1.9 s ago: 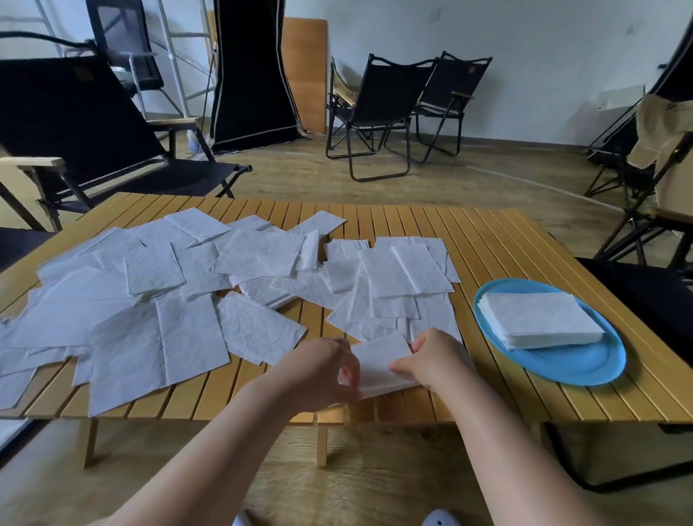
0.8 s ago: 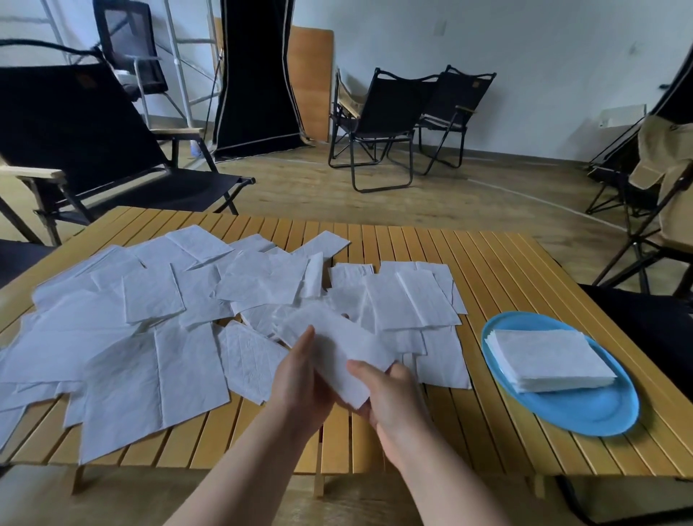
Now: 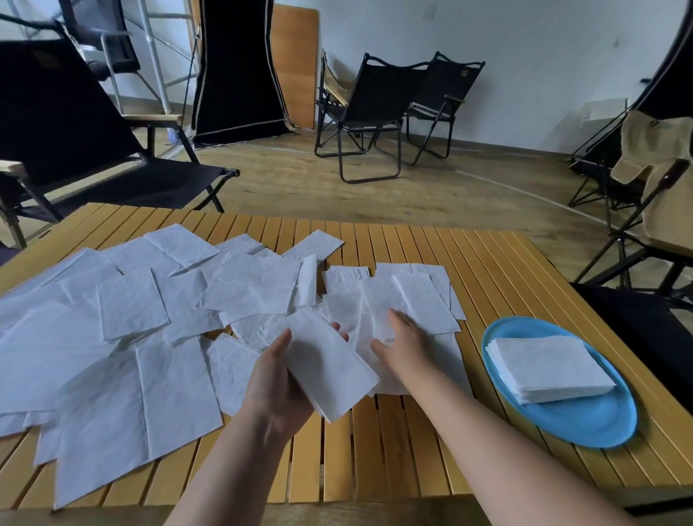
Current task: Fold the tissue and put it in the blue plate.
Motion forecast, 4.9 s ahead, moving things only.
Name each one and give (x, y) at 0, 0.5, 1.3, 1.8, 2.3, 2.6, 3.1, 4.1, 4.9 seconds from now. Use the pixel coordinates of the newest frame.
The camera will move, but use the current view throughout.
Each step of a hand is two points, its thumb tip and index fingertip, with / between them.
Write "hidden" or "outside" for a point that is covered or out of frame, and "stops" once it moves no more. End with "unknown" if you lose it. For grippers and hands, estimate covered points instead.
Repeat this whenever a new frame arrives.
white tissue: (410, 303) (407, 303) (412, 334) (409, 332) (405, 331) (406, 331) (403, 321) (330, 364) (330, 369)
left hand: (295, 328)/(324, 325) (287, 330)/(324, 327) (287, 334)/(321, 335) (295, 337)/(324, 338) (294, 336)/(320, 336) (290, 335)/(327, 335) (289, 335)/(330, 337) (304, 343)/(330, 334) (316, 355)/(328, 339)
right hand: (374, 337)/(392, 306) (396, 320)/(390, 311) (453, 340)/(468, 324) (410, 360)/(413, 332) (411, 358)/(419, 328) (417, 357)/(419, 329) (410, 338)/(410, 316) (394, 350)/(398, 324) (412, 332)/(407, 334)

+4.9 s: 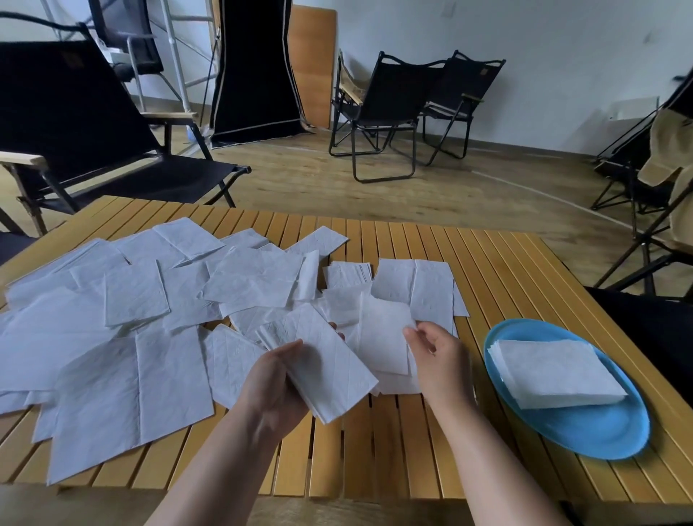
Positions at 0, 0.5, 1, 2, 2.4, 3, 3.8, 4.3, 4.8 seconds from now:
white tissue: (384, 334) (379, 333) (312, 361) (325, 370) (324, 370) (328, 370) (324, 384) (340, 400) (342, 383)
left hand: (309, 348)/(322, 332) (302, 339)/(326, 336) (277, 319)/(318, 335) (297, 330)/(331, 342) (292, 324)/(334, 346) (299, 328)/(335, 347) (321, 353)/(341, 368) (340, 367)/(352, 383) (336, 341)/(359, 364)
right hand: (409, 329)/(404, 331) (394, 329)/(389, 312) (334, 380)/(310, 374) (336, 368)/(318, 368) (328, 380)/(309, 381) (334, 378)/(318, 388) (321, 398)/(308, 406) (374, 342)/(374, 343) (388, 330)/(383, 327)

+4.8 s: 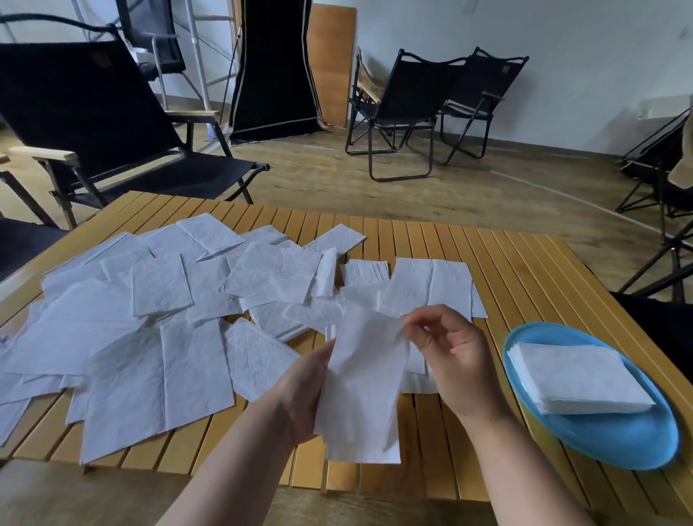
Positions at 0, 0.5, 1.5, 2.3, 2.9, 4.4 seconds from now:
white tissue: (362, 380) (365, 389) (376, 428) (506, 352) (606, 376) (586, 371)
left hand: (355, 338)/(377, 362) (359, 362)/(384, 382) (388, 378)/(408, 399) (460, 335)/(456, 336) (546, 336)/(542, 337) (340, 333)/(336, 317)
right hand: (409, 328)/(404, 325) (394, 326)/(390, 328) (376, 347)/(376, 354) (545, 323)/(554, 348) (638, 350)/(645, 369) (415, 320)/(433, 303)

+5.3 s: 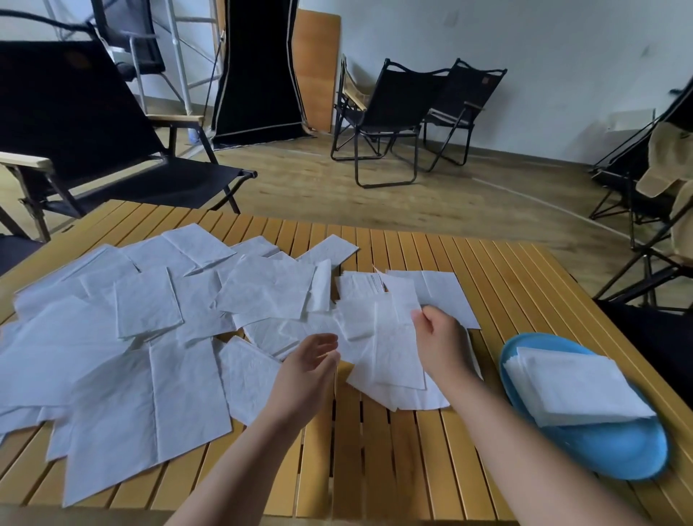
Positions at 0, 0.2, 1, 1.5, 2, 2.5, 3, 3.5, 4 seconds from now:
white tissue: (400, 298) (381, 311) (381, 379) (379, 384) (379, 390) (338, 364) (351, 381) (350, 383) (347, 377)
white tissue: (444, 296) (444, 296) (444, 296) (444, 296) (444, 296) (444, 296) (444, 296) (433, 297) (426, 294)
left hand: (335, 352)/(339, 335) (345, 350)/(328, 317) (341, 363)/(351, 354) (347, 366)/(348, 373) (342, 368)/(348, 370) (337, 350)/(361, 341) (354, 364)/(379, 361) (350, 360)/(371, 360) (347, 360)/(366, 357)
right hand: (418, 311)/(424, 337) (409, 322)/(415, 351) (414, 377)/(414, 352) (418, 365)/(417, 365) (419, 376)/(419, 378) (390, 364)/(388, 382) (396, 323)/(420, 296) (421, 315)/(418, 312) (424, 309)/(421, 305)

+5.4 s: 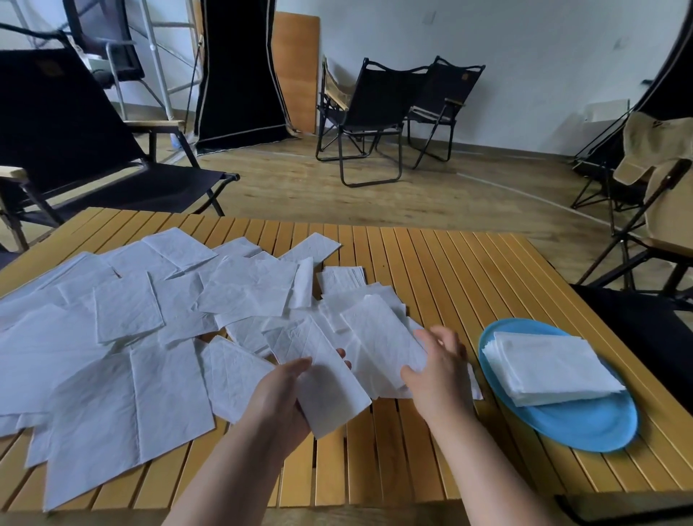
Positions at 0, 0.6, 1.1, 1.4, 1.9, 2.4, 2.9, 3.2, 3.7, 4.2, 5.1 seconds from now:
white tissue: (319, 374) (316, 375) (318, 376) (320, 375) (320, 375) (334, 402) hidden hidden hidden hidden hidden
white tissue: (383, 333) (375, 331) (376, 333) (378, 335) (375, 332) (324, 354) (310, 365) (315, 363) (312, 358) (327, 372) (306, 361)
left hand: (316, 361)/(328, 355) (314, 370)/(329, 357) (314, 365)/(325, 354) (315, 364)/(326, 354) (315, 371)/(324, 359) (309, 350)/(334, 358) (303, 340)/(341, 358) (301, 337)/(334, 351) (271, 330)/(320, 345) (304, 339)/(324, 344) (306, 357)/(313, 351)
right hand: (404, 364)/(416, 330) (400, 366)/(394, 343) (400, 381)/(395, 350) (382, 380)/(392, 348) (398, 373)/(389, 345) (349, 367)/(341, 345) (330, 392)/(310, 373) (347, 384)/(325, 370) (356, 386)/(331, 383) (349, 370)/(347, 385) (364, 364)/(376, 339)

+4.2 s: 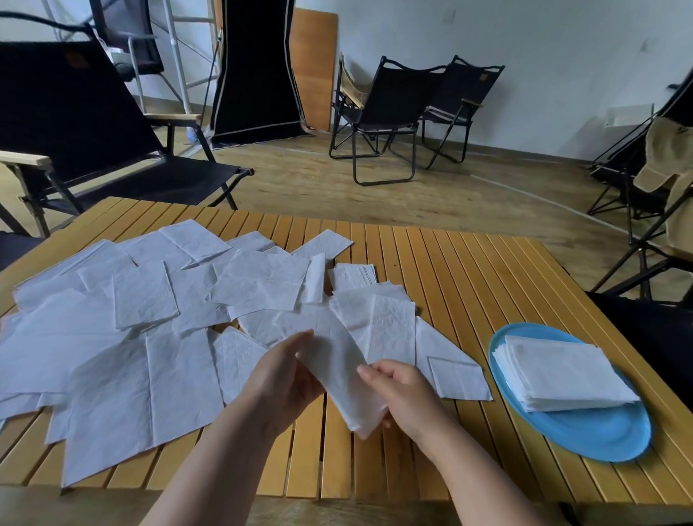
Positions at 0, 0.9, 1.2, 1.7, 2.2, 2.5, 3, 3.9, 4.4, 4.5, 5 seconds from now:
white tissue: (339, 367) (318, 355) (319, 358) (319, 359) hidden hidden hidden hidden hidden hidden hidden
white tissue: (391, 328) (391, 328) (393, 327) (396, 324) (336, 350) (321, 347) (317, 339) (481, 337) (607, 359) (604, 365) (585, 375)
left hand: (316, 333)/(335, 339) (316, 351)/(323, 345) (320, 354)/(325, 349) (322, 357)/(314, 349) (322, 353)/(333, 349) (301, 328)/(338, 344) (323, 354)/(343, 367) (421, 339)/(411, 337) (535, 362)/(528, 354) (528, 368)/(521, 356) (508, 362)/(500, 361)
right hand: (359, 366)/(356, 381) (373, 361)/(386, 337) (362, 360)/(385, 334) (390, 348)/(386, 341) (360, 363)/(354, 340) (338, 377)/(327, 355) (322, 382)/(313, 364) (510, 325)/(506, 327) (632, 346)/(629, 347) (624, 349)/(622, 349) (603, 363)/(616, 359)

